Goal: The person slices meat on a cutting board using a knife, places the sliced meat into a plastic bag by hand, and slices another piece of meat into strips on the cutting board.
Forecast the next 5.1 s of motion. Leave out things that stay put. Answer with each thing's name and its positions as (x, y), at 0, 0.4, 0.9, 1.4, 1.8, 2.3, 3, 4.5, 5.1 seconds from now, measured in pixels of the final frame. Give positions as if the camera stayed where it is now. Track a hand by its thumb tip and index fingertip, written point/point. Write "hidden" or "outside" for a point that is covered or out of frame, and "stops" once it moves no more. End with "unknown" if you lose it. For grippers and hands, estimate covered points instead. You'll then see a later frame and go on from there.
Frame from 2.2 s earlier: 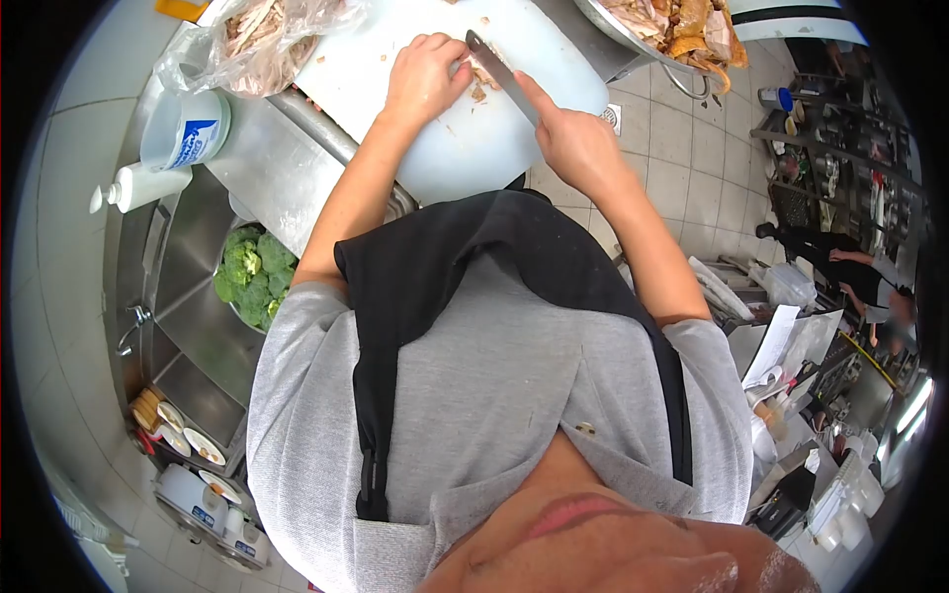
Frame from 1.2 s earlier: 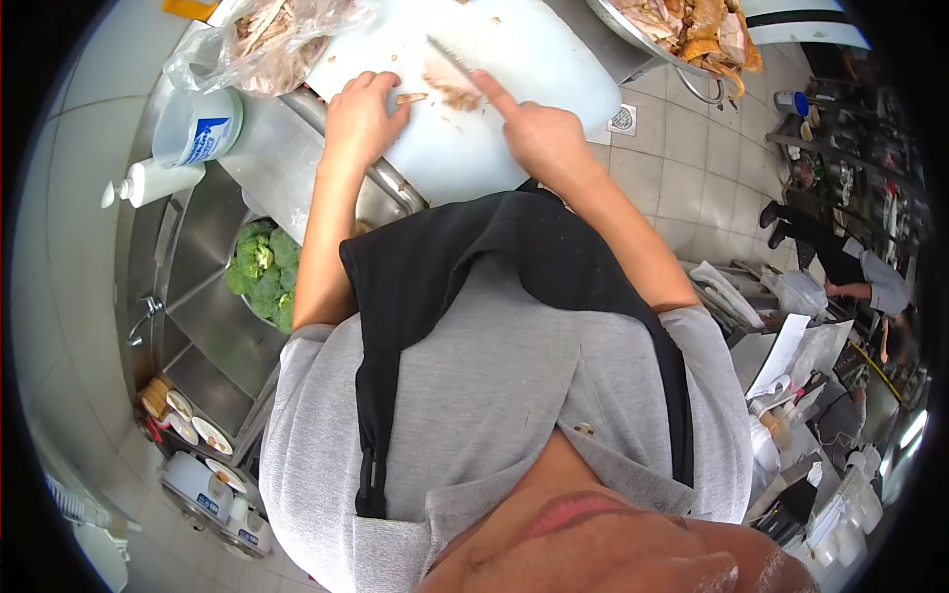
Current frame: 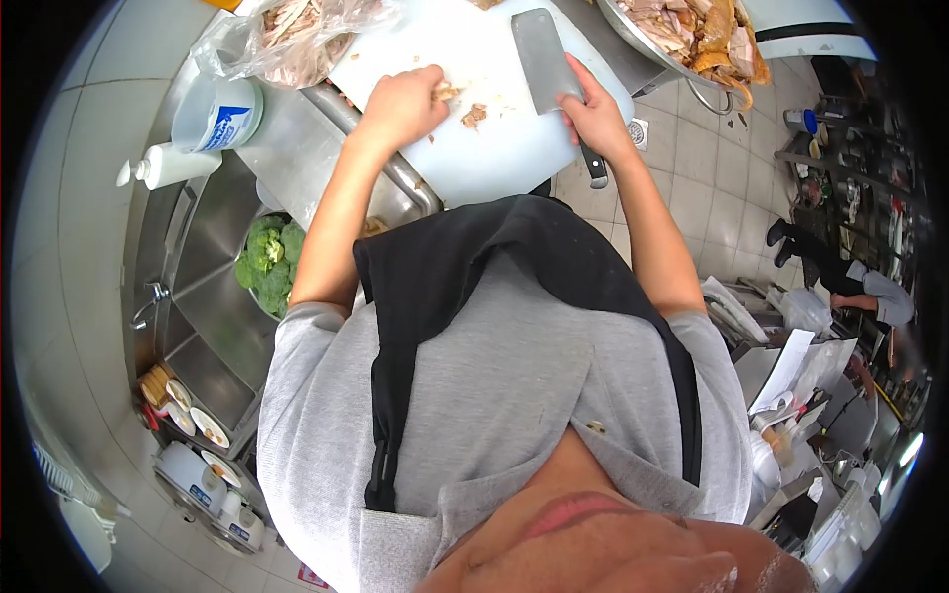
cleaver with black handle: (553, 85) (554, 83) (551, 80) (544, 70) (547, 69) (543, 73) (538, 79) (577, 111) (582, 120)
handful of meat strips: (443, 92) (292, 9) hidden hidden hidden hidden hidden hidden hidden
block of pork belly: (485, 3) (485, 3) (485, 3) (485, 3) (485, 3) (485, 3) hidden (475, 51) (473, 50)
left hand: (436, 101)/(434, 87) (281, 16)/(268, 4) (470, 123)/(490, 98) (444, 122)/(450, 112) (390, 50)/(386, 38) (260, 22)/(251, 24) (233, 31)/(240, 31) (452, 63)/(469, 32) (389, 10)/outside
right hand: (559, 100)/(564, 59) (559, 99)/(565, 58) (561, 100)/(561, 57) (566, 86)/(566, 58) (558, 80)/(555, 52) outside outside (591, 159)/(593, 134) (597, 168)/(599, 131)

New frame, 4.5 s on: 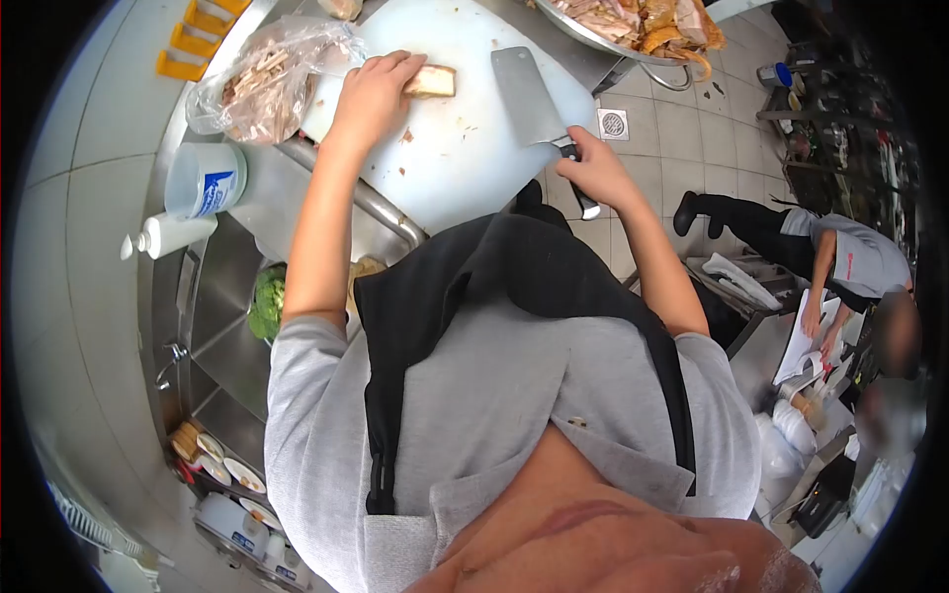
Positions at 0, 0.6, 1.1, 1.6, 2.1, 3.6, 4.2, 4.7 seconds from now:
cleaver with black handle: (540, 119) (544, 127) (546, 120) (515, 63) (477, 26) (513, 63) (523, 74) (545, 108)
clear plastic bag of sliced meat: (267, 85) (267, 85) (267, 85) (274, 82) (263, 85) (247, 87) (263, 92) (263, 92)
left hand: (408, 99)/(418, 65) (333, 66)/(304, 56) (283, 120)/(267, 115) (225, 94)/(203, 97) (199, 98)/(207, 91) (302, 112)/(295, 117) (452, 89)/(408, 51) (447, 104)/(405, 70)
right hand: (560, 165)/(560, 138) (566, 173)/(563, 135) (566, 161)/(569, 126) (533, 85)/(534, 55) (298, 44)/(305, 32) (518, 52)/(515, 34) (556, 115)/(561, 88) (567, 140)/(562, 106)

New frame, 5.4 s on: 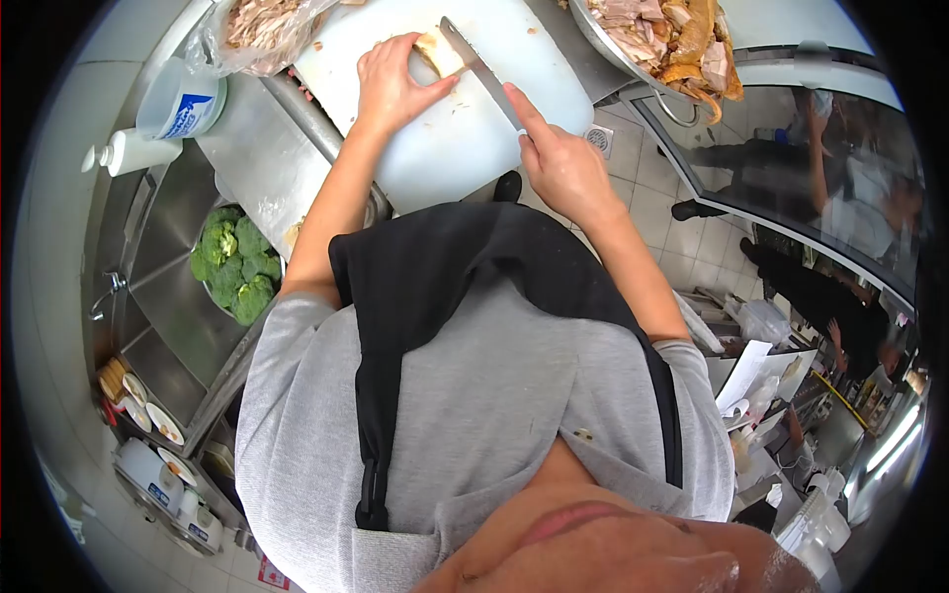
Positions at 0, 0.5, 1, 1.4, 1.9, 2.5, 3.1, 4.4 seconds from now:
cleaver with black handle: (491, 82) (466, 60) (456, 43) (493, 89) (500, 53) (545, 124) (549, 123) (525, 102)
block of pork belly: (440, 52) (443, 55) (442, 51) (441, 54) (439, 55) (417, 64) (416, 64) (433, 65)
left hand: (450, 78)/(419, 36) (450, 77)/(422, 39) (451, 76)/(422, 38) (450, 78)/(421, 38) (449, 80)/(420, 37) (428, 87)/(392, 42) outside (430, 89)/(413, 46)
right hand: (527, 143)/(510, 88) (513, 136)/(485, 81) (488, 102)/(470, 51) (529, 148)/(511, 97) (525, 105)/(517, 51) (567, 170)/(564, 118) (564, 168)/(570, 117) (549, 159)/(545, 106)

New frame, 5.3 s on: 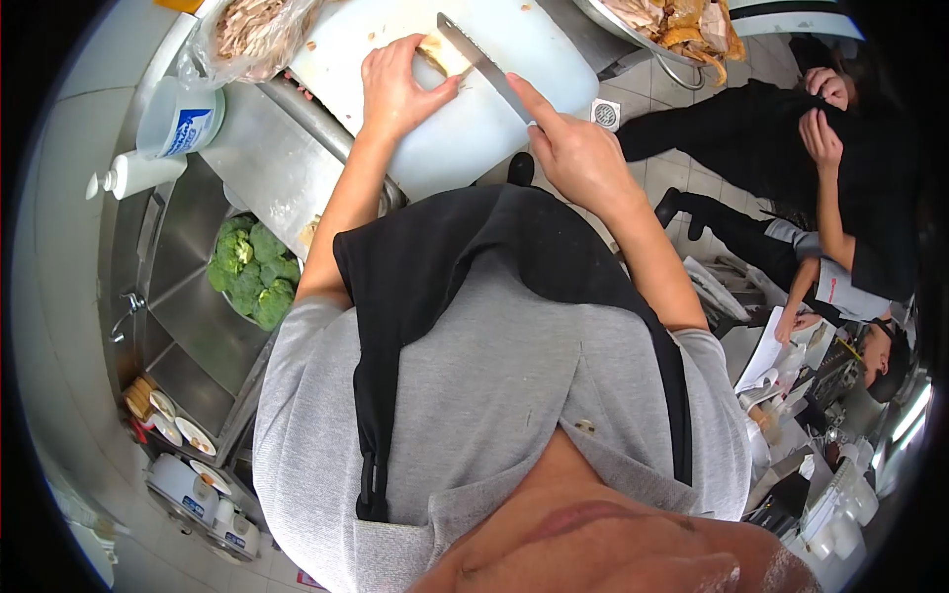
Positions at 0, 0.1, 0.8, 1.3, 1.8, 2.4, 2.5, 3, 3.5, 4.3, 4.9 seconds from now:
cleaver with black handle: (494, 74) (491, 76) (460, 53) (480, 70) (515, 59) (482, 73) (470, 61) (472, 64) (488, 78) (475, 66) (482, 69)
left hand: (454, 78)/(423, 38) (453, 78)/(424, 38) (453, 77)/(427, 41) (452, 77)/(429, 40) (453, 78)/(425, 39) (451, 77)/(420, 42) (452, 78)/(422, 43) (451, 79)/(424, 43) (452, 78)/(421, 42) (435, 51)/(420, 45) (435, 52)/(424, 45)
right hand: (535, 134)/(512, 79) (535, 132)/(510, 75) (514, 114)/(482, 63) (522, 124)/(498, 72) (545, 110)/(531, 55) (530, 127)/(501, 72) (516, 113)/(486, 60) (518, 116)/(490, 63) (527, 119)/(503, 69) (523, 118)/(494, 61) (527, 108)/(491, 52)

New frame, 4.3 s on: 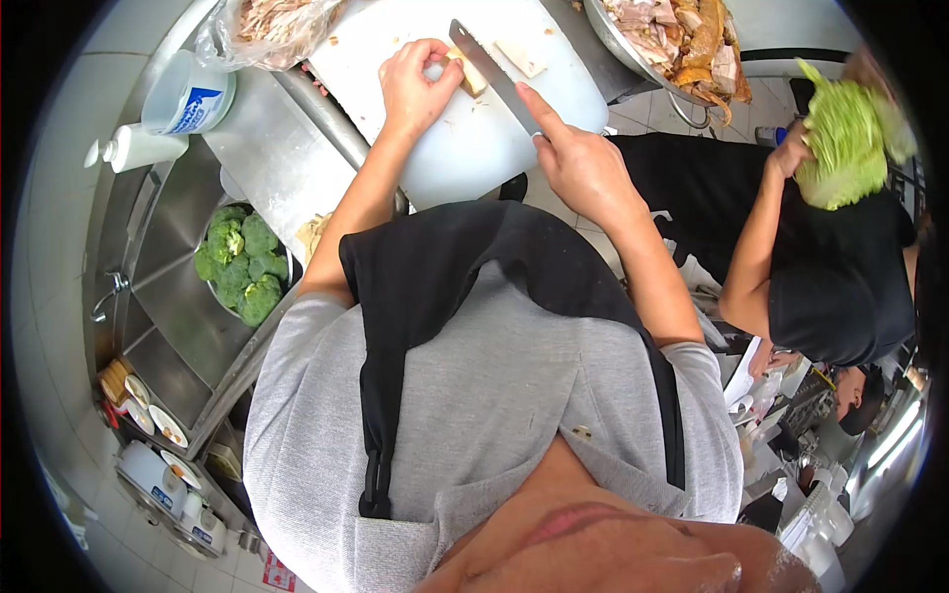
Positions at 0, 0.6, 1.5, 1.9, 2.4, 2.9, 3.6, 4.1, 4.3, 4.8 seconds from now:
cleaver with black handle: (501, 86) (508, 90) (493, 77) (501, 81) (491, 82) (498, 99) (488, 74) (536, 69) (527, 76) (484, 84)
block of pork belly: (467, 73) (469, 75) (467, 76) (464, 75) (464, 76) (465, 76) (459, 75) (452, 96) (425, 82) (431, 82)
left hand: (459, 64)/(445, 56) (458, 65)/(449, 56) (457, 61)/(447, 55) (450, 61)/(439, 58) (452, 62)/(442, 59) (450, 63)/(439, 59) (448, 65)/(435, 60) (443, 90)/(416, 70) (424, 77)/(388, 59) (429, 94)/(403, 69)
right hand: (540, 142)/(521, 84) (545, 133)/(519, 74) (523, 120)/(506, 67) (539, 134)/(519, 78) (528, 132)/(506, 75) (524, 141)/(508, 85) (518, 120)/(499, 70) (572, 107)/(554, 57) (568, 114)/(545, 66) (531, 117)/(494, 74)

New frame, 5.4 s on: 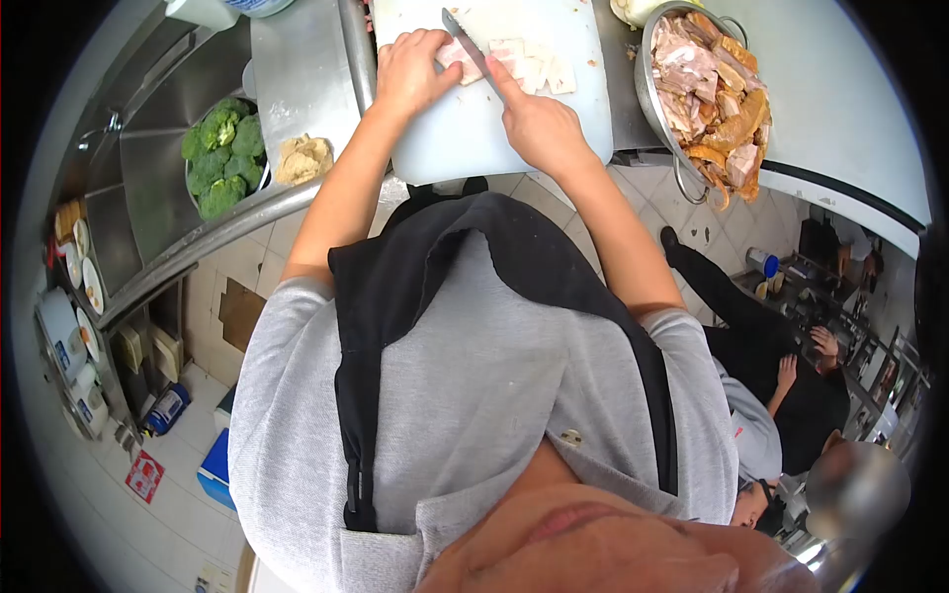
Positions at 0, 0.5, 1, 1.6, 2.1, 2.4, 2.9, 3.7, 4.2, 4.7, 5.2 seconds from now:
cleaver with black handle: (480, 59) (506, 100) (506, 96) (502, 68) (486, 72) (503, 90) (473, 65) (486, 82) (487, 78) (497, 84) (475, 72)
right hand: (512, 113)/(491, 64) (527, 119)/(505, 71) (529, 122)/(510, 72) (533, 121)/(515, 67) (528, 128)/(499, 76) (533, 134)/(510, 82) (514, 117)/(489, 68) (525, 127)/(497, 77) (527, 122)/(499, 74) (531, 127)/(506, 78) (516, 119)/(486, 73)

